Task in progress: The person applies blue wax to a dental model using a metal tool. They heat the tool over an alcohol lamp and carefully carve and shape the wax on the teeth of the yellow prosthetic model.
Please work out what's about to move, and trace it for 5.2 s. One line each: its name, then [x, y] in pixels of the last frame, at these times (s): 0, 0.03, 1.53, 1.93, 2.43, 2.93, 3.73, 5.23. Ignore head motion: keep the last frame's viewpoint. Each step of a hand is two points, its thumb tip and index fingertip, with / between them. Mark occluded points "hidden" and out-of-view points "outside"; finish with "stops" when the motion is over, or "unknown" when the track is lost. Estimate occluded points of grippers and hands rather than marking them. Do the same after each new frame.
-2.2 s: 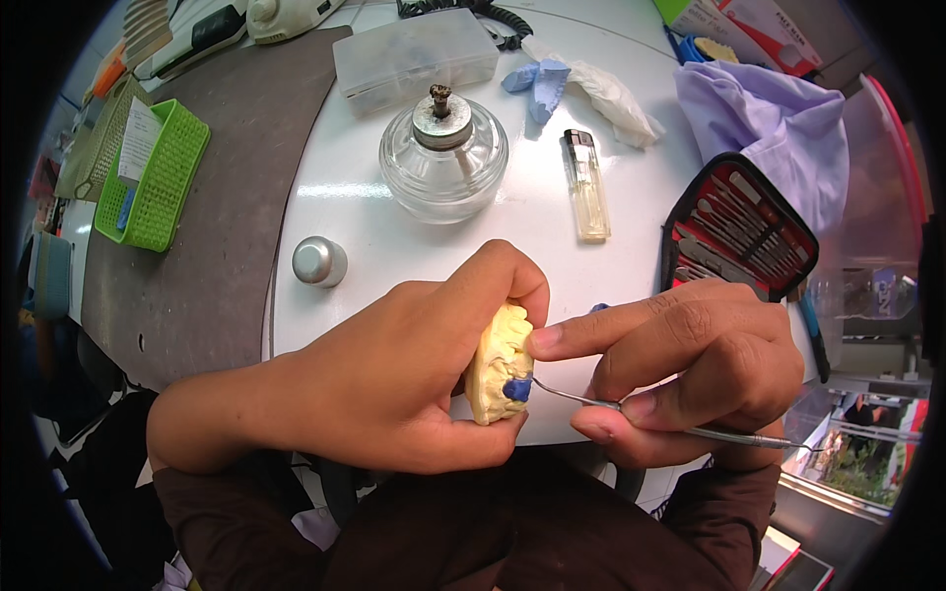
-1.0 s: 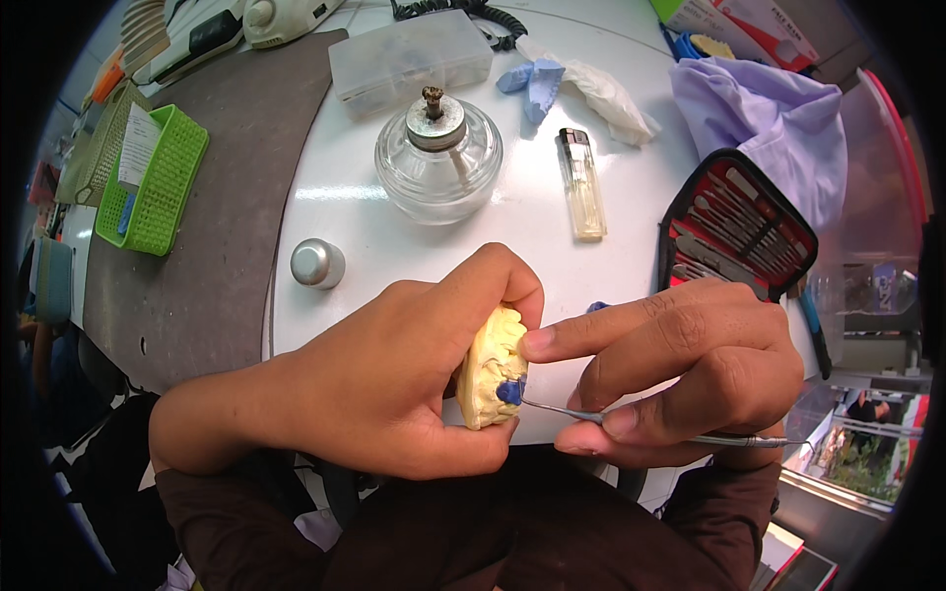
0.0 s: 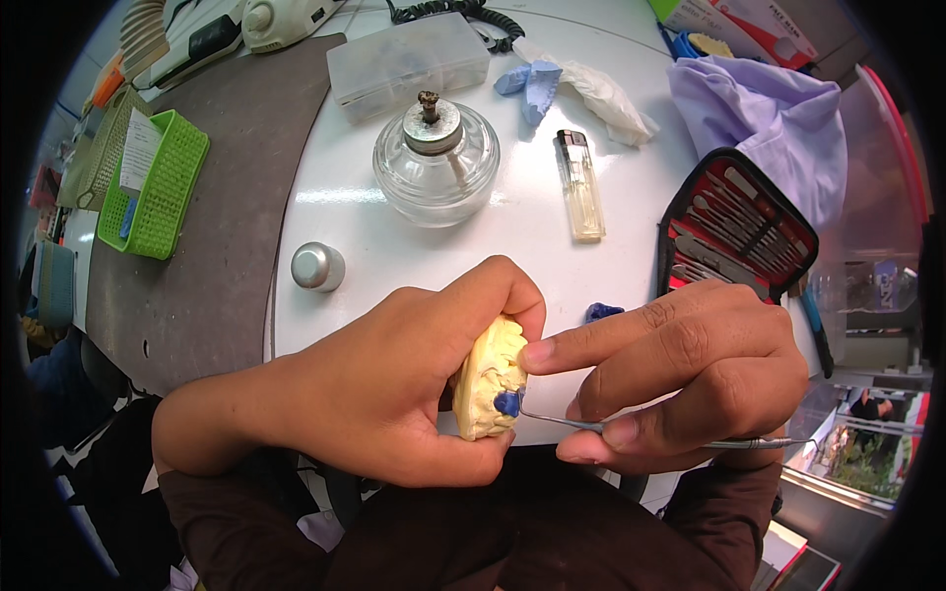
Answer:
yellow dental model: [491, 380] [491, 380] [481, 341] [479, 334] [478, 336] [475, 328] [465, 351] [491, 331]
metal wax carving tool: [668, 439] [668, 439] [681, 404] [670, 403] [672, 397] [726, 335] [762, 207] [699, 153]
left hand: [504, 451]/[524, 346] [505, 452]/[525, 347] [525, 429]/[495, 305] [537, 425]/[466, 300] [540, 426]/[461, 306] [522, 394]/[476, 292] [444, 414]/[502, 317] [455, 380]/[535, 320]
right hand: [565, 431]/[645, 425] [567, 431]/[646, 424] [576, 446]/[641, 394] [579, 386]/[645, 378] [576, 375]/[646, 367] [649, 282]/[690, 264] [713, 154]/[700, 138] [710, 169]/[635, 92]

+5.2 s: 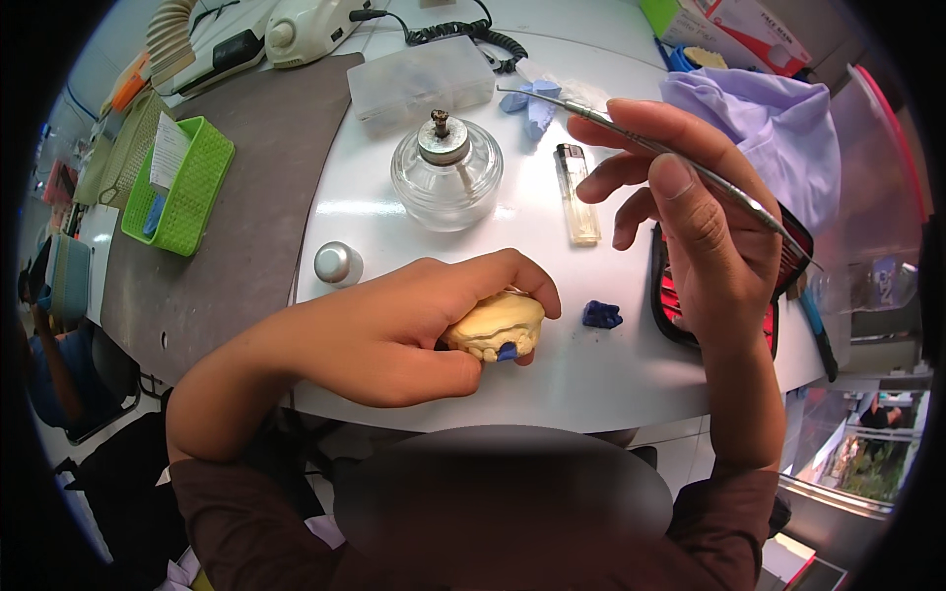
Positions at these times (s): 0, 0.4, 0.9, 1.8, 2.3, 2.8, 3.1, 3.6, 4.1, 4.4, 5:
yellow dental model: [495, 325] [500, 322] [499, 318] [502, 315] [501, 314] [496, 315] [478, 324] [472, 297] [486, 301] [488, 307] [496, 329]
metal wax carving tool: [673, 155] [611, 170] [601, 189] [600, 192] [603, 191] [608, 190] [752, 274] [722, 309] [716, 306] [749, 311] [664, 339]
left hand: [461, 369]/[536, 316] [462, 367]/[537, 308] [470, 365]/[545, 301] [476, 367]/[546, 296] [481, 370]/[542, 291] [488, 371]/[538, 288] [486, 385]/[506, 292] [484, 370]/[506, 277] [482, 355]/[525, 269] [474, 363]/[539, 298] [469, 369]/[535, 324]
right hand: [680, 168]/[616, 106] [591, 180]/[547, 117] [574, 205]/[530, 136] [566, 208]/[523, 147] [571, 207]/[528, 142] [583, 203]/[544, 134] [736, 284]/[728, 242] [689, 308]/[703, 300] [677, 309]/[695, 300] [716, 322]/[762, 294] [614, 353]/[668, 318]

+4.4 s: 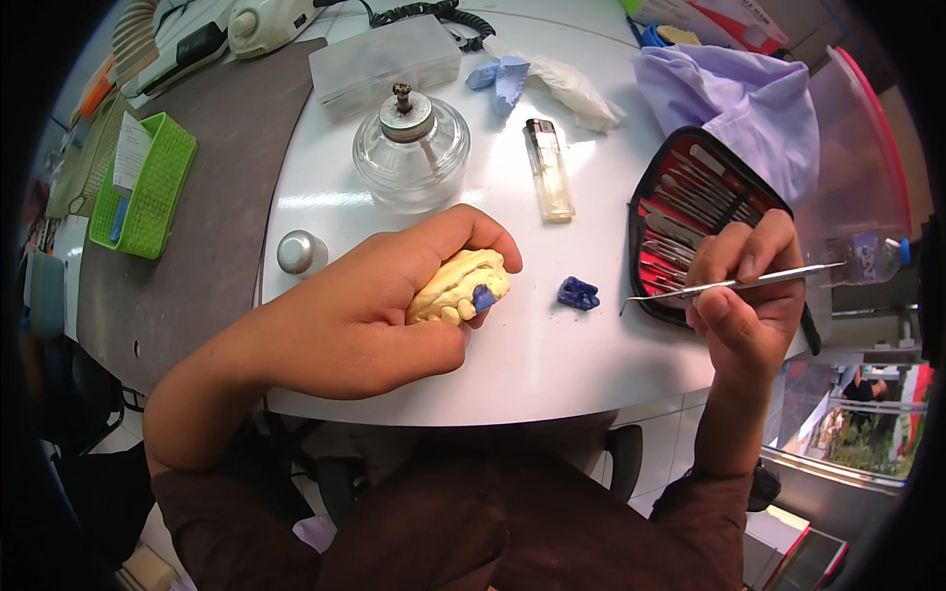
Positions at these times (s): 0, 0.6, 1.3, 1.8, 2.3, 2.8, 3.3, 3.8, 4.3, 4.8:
yellow dental model: [460, 288] [469, 311] [473, 316] [472, 318] [472, 320] [473, 324] [472, 323] [468, 328] stops
metal wax carving tool: [733, 284] [648, 314] [638, 337] [636, 337] [630, 333] [626, 343] [623, 339] [624, 343] stops
left hand: [448, 347]/[513, 277] [443, 353]/[510, 304] [447, 362]/[515, 307] [449, 362]/[518, 308] [446, 365]/[520, 312] [441, 374]/[515, 317] [443, 376]/[518, 317] [447, 382]/[520, 320] [447, 387]/[520, 325] [446, 389]/[518, 329]
right hand: [699, 295]/[746, 266] [595, 330]/[650, 291] [573, 348]/[637, 316] [568, 346]/[631, 317] [570, 355]/[631, 312] [568, 361]/[626, 320] [566, 356]/[624, 318] [568, 361]/[625, 323] [564, 364]/[626, 327] [564, 369]/[625, 331]

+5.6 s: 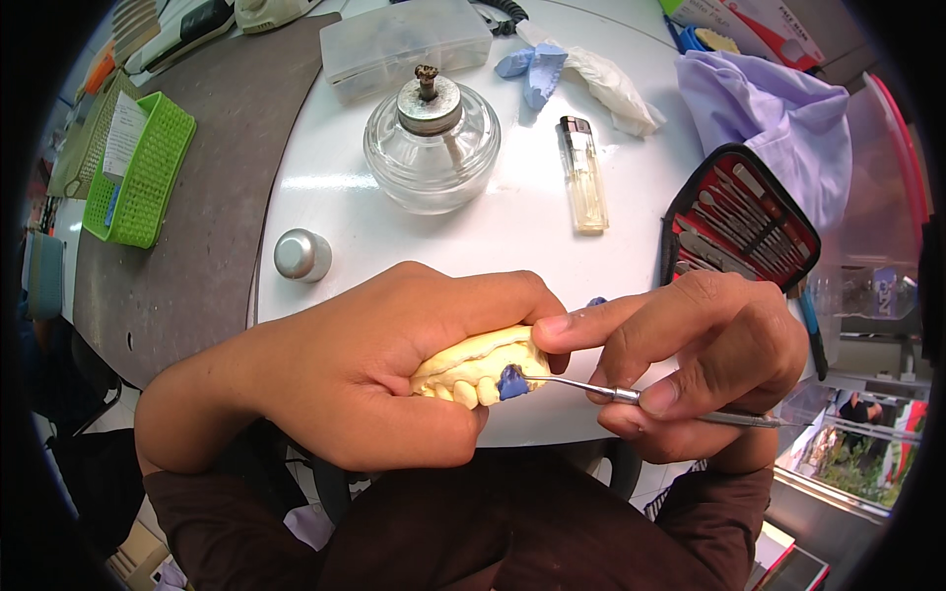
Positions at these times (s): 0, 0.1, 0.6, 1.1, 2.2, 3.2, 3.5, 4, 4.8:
yellow dental model: [482, 366] [481, 367] [481, 370] [481, 363] [466, 309] [488, 289] [488, 283] [479, 290] [467, 335]
metal wax carving tool: [659, 403] [660, 404] [664, 424] [656, 432] [738, 236] [585, 149] [606, 182] [750, 286] [650, 435]
left hand: [454, 431]/[542, 362] [453, 432]/[541, 363] [454, 435]/[540, 366] [451, 428]/[538, 353] [486, 375]/[511, 290] [503, 361]/[504, 265] [518, 370]/[500, 254] [509, 373]/[498, 257] [436, 406]/[512, 303]
right hand: [595, 412]/[651, 398] [595, 411]/[651, 397] [594, 428]/[654, 407] [596, 430]/[677, 423] [686, 236]/[703, 182] [604, 217]/[581, 139] [623, 234]/[593, 157] [752, 336]/[761, 236] [577, 415]/[650, 409]

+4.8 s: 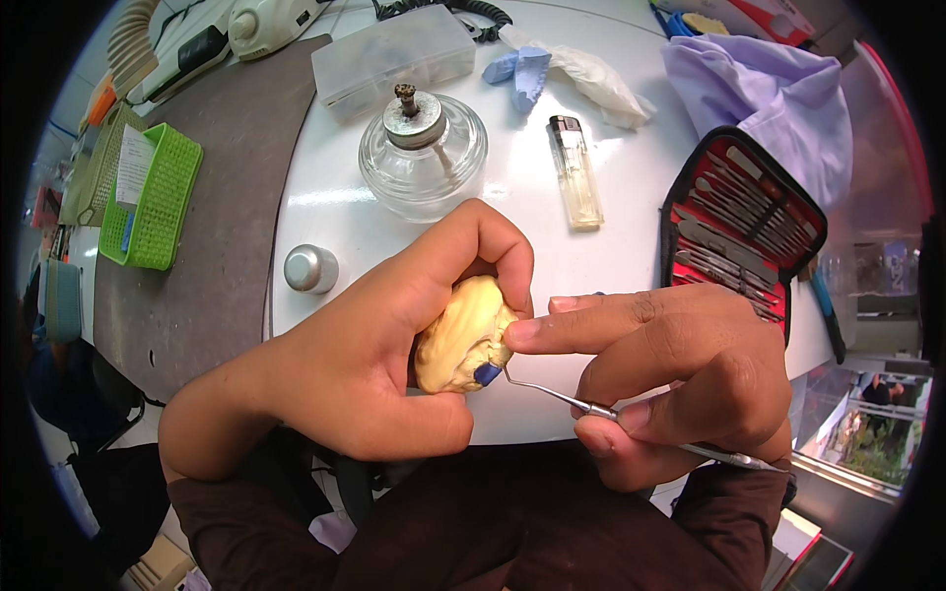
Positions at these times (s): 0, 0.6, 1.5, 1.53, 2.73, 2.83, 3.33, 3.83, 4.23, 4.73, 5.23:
metal wax carving tool: [645, 427] [625, 436] [628, 441] [627, 441] [628, 444] [625, 441] [628, 442] stops
left hand: [439, 405]/[506, 303] [446, 412]/[510, 304] [444, 424]/[510, 311] [444, 424]/[510, 311] [454, 432]/[510, 316] [452, 431]/[512, 317] [448, 434]/[511, 317] [451, 439]/[511, 314] stops
right hand: [573, 409]/[639, 400] [548, 407]/[635, 398] [548, 416]/[636, 402] [548, 417]/[636, 403] [543, 428]/[642, 427] [540, 428]/[639, 422] [542, 435]/[639, 407] [560, 428]/[643, 393] [557, 427]/[636, 401] [551, 431]/[641, 407] [546, 432]/[647, 406]

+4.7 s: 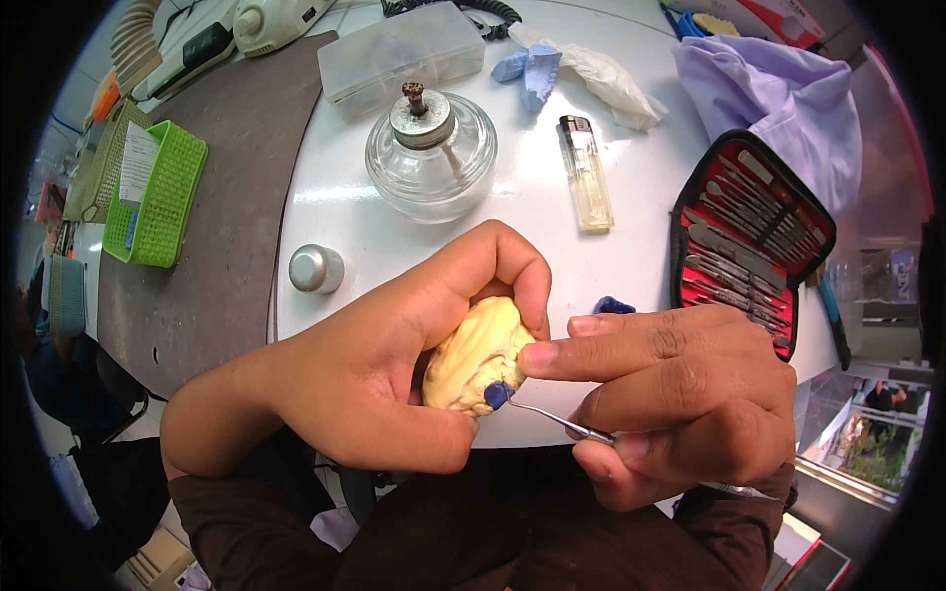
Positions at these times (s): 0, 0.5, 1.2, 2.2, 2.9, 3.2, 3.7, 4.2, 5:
yellow dental model: [476, 356] [476, 356] [475, 358] [476, 358] [475, 358] [476, 358] [476, 359] [477, 359] [491, 334]
metal wax carving tool: [645, 454] [643, 453] [636, 453] [643, 454] [646, 457] [650, 457] [651, 457] [645, 453] [667, 420]
left hand: [457, 447]/[522, 319] [458, 445]/[521, 321] [461, 447]/[517, 322] [462, 448]/[517, 320] [462, 449]/[517, 322] [463, 450]/[518, 322] [466, 450]/[515, 324] [463, 449]/[518, 323] [512, 433]/[511, 273]
right hand: [559, 439]/[651, 416] [554, 439]/[656, 415] [555, 444]/[646, 425] [556, 437]/[646, 415] [556, 446]/[649, 414] [564, 444]/[655, 412] [570, 443]/[659, 403] [558, 443]/[652, 416] [602, 419]/[674, 399]

